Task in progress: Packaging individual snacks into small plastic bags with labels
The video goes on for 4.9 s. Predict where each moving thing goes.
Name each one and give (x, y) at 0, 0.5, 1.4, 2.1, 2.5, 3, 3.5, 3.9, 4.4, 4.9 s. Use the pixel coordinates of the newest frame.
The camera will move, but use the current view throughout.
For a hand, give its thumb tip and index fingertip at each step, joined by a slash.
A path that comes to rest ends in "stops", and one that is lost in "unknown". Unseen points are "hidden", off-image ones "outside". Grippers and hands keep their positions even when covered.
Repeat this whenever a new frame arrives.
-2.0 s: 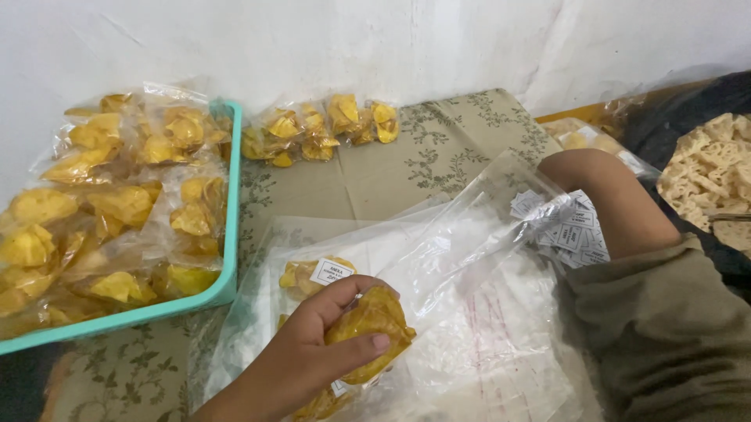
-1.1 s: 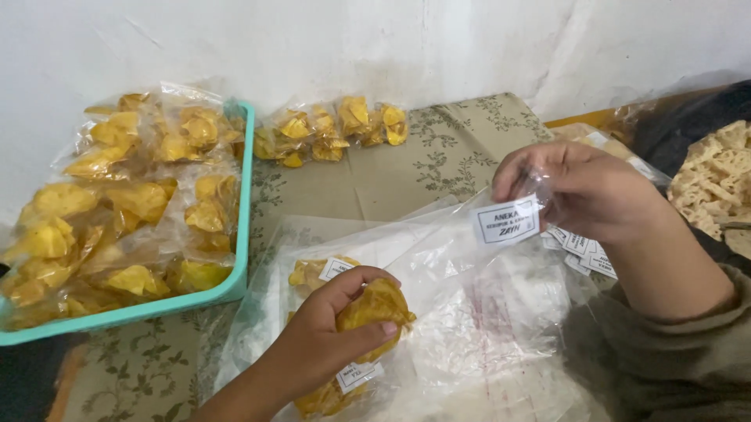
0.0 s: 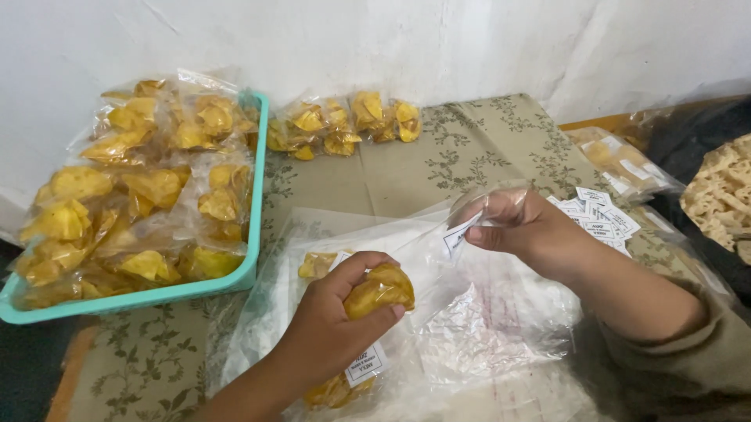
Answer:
white printed paper label: (461, 234) (445, 253) (421, 271) (426, 267) (422, 271) (421, 270) (421, 273) (420, 276) (422, 285) (417, 283)
left hand: (401, 307)/(397, 276) (391, 295)/(376, 263) (396, 297)/(375, 263) (395, 295)/(376, 269) (395, 294)/(377, 270) (402, 301)/(382, 270) (401, 300)/(383, 269) (397, 293)/(384, 270) (395, 292)/(380, 265) (404, 306)/(388, 272)
right hand: (467, 236)/(459, 230) (444, 262)/(447, 248) (433, 264)/(429, 259) (439, 265)/(441, 259) (437, 267)/(437, 259) (438, 260)/(433, 257) (435, 261)/(438, 259) (433, 267)/(439, 264) (430, 279)/(431, 280) (429, 270)/(432, 266)

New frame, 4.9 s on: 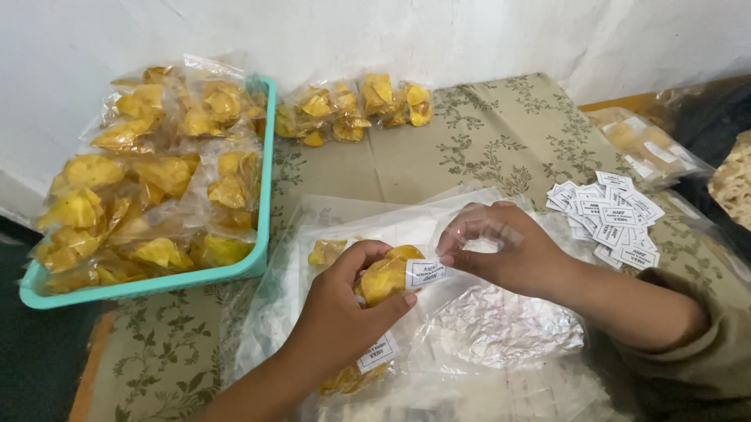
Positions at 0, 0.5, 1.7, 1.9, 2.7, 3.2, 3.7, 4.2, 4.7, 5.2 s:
small clear bag of yellow chips: (395, 273) (398, 270) (453, 288) (434, 321) (446, 292) (603, 200) (538, 207) (463, 250) (427, 240) (407, 240)
white printed paper label: (426, 272) (426, 271) (458, 304) (442, 326) (463, 278) (608, 174) (560, 180) (481, 228) (451, 222) (430, 224)
large clear plastic bag: (449, 301) (449, 301) (449, 301) (449, 301) (449, 301) (444, 291) (445, 289) (450, 285) (438, 284) (435, 289)
left hand: (413, 296)/(396, 261) (403, 282)/(399, 260) (417, 298)/(415, 250) (412, 290)/(413, 287) (400, 276)/(404, 265) (391, 278)/(388, 285) (371, 268)/(378, 258) (371, 257)/(367, 239) (412, 288)/(391, 245) (428, 322)/(421, 251)
right hand: (438, 259)/(441, 255) (444, 259)/(433, 255) (472, 251)/(463, 269) (468, 256)/(459, 270) (460, 257)/(457, 239) (609, 149)/(629, 163) (567, 161)/(564, 163) (494, 225)/(468, 226) (476, 213)/(454, 207) (465, 229)/(465, 221)

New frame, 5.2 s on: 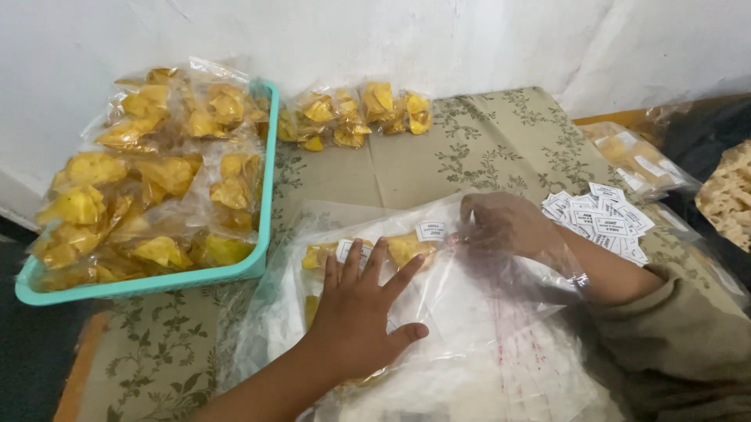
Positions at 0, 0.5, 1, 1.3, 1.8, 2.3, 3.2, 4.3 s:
small clear bag of yellow chips: (316, 108) (316, 108) (316, 108) (318, 98) (322, 71) (504, 208) (435, 272) (436, 244)
large clear plastic bag: (440, 293) (447, 290) (459, 288) stops
left hand: (428, 328)/(422, 257) (422, 318)/(418, 259) (364, 142)/(351, 128) (372, 144)/(345, 130) (368, 151)/(330, 107) (456, 360)/(455, 280) (427, 286)/(429, 284) (414, 281)/(409, 254)
right hand: (465, 237)/(465, 229) (559, 133)/(599, 162) (554, 139)/(561, 162) (537, 147)/(549, 164) (520, 160)/(533, 176) (524, 206)/(478, 184) (541, 169)/(537, 158) (557, 163)/(545, 144)

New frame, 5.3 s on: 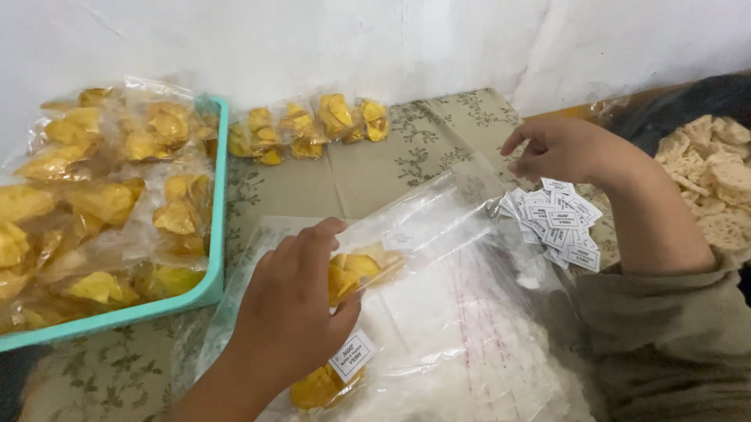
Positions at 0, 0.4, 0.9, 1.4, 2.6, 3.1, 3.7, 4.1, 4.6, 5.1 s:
small clear bag of yellow chips: (366, 267) (359, 274) (362, 268) (363, 258) (359, 263) (362, 263) (380, 284) (360, 277) (369, 297) (368, 301)
white printed paper label: hidden hidden (499, 156) (443, 186) (367, 259) (374, 251) (397, 275) (379, 278) (384, 295) (380, 302)
left hand: (353, 296)/(343, 230) (368, 299)/(347, 229) (368, 296)/(341, 223) (352, 282)/(325, 216) (356, 292)/(336, 217) (377, 288)/(344, 254) (344, 252)/(354, 259) (337, 256)/(346, 262) (362, 268)/(357, 266) (359, 267)/(360, 267)
right hand: (512, 166)/(504, 160) (529, 220)/(540, 200) (496, 138)/(493, 150) (464, 161)/(453, 169) (417, 254)/(387, 223) (431, 223)/(418, 178) (426, 235)/(420, 222) (438, 225)/(433, 176) (425, 238)/(415, 220) (440, 214)/(435, 222)

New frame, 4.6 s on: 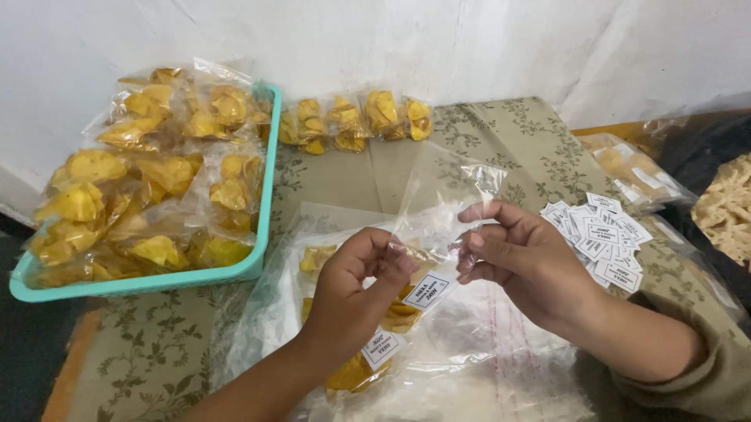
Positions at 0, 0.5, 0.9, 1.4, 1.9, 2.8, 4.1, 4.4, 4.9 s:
small clear bag of yellow chips: (411, 291) (410, 294) (409, 289) (416, 332) (520, 207) (546, 244) (491, 254) (456, 295) (440, 298)
white printed paper label: (426, 291) (422, 296) (412, 293) (484, 245) (545, 203) (558, 225) (511, 239) (483, 277) (467, 291)
large clear plastic bag: (449, 314) (449, 314) (449, 314) (449, 314) (449, 314) (446, 289) stops
left hand: (409, 261)/(403, 259) (406, 260)/(406, 261) (403, 259)/(403, 263) (439, 299)/(437, 291) (432, 304)/(425, 284) (399, 274)/(395, 283) (424, 288)/(413, 290) (426, 292)/(416, 287) (442, 327)/(431, 265)
right hand: (472, 239)/(462, 221) (490, 217)/(484, 225) (524, 234)/(528, 226) (435, 315)/(444, 279) (566, 178)/(568, 176) (563, 198)/(547, 212) (532, 225)/(505, 222) (514, 265)/(472, 247) (481, 276)/(454, 268)

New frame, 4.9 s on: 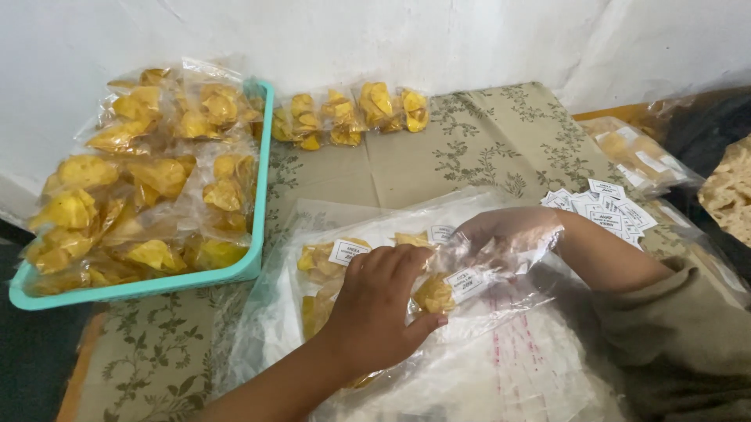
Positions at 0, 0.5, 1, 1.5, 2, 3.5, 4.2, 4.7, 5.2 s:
small clear bag of yellow chips: (441, 291) (438, 296) (427, 272) (456, 267) stops
white printed paper label: (468, 282) (466, 288) (454, 272) (465, 271) stops
small clear bag of yellow chips: (375, 103) (375, 103) (375, 103) (375, 103) (375, 103) (435, 277) (426, 263) (423, 269) (424, 270)
white printed paper label: hidden hidden hidden hidden hidden hidden hidden (551, 201) (554, 184)
large clear plastic bag: (441, 287) (434, 282) (435, 292) (457, 294) stops
left hand: (442, 321)/(430, 258) (443, 328)/(417, 245) (444, 327)/(419, 245) (442, 288)/(416, 224) (396, 165)/(382, 148) (435, 313)/(426, 293) (424, 305)/(421, 273) (426, 306)/(423, 276) (427, 306)/(426, 279)
right hand: (482, 267)/(454, 260) (479, 276)/(430, 253) (486, 273)/(455, 254) (538, 209)/(517, 198) (548, 193)/(520, 195) (537, 174)/(536, 160) (577, 205)/(579, 180) (550, 209)/(566, 194) (563, 171)/(565, 173)

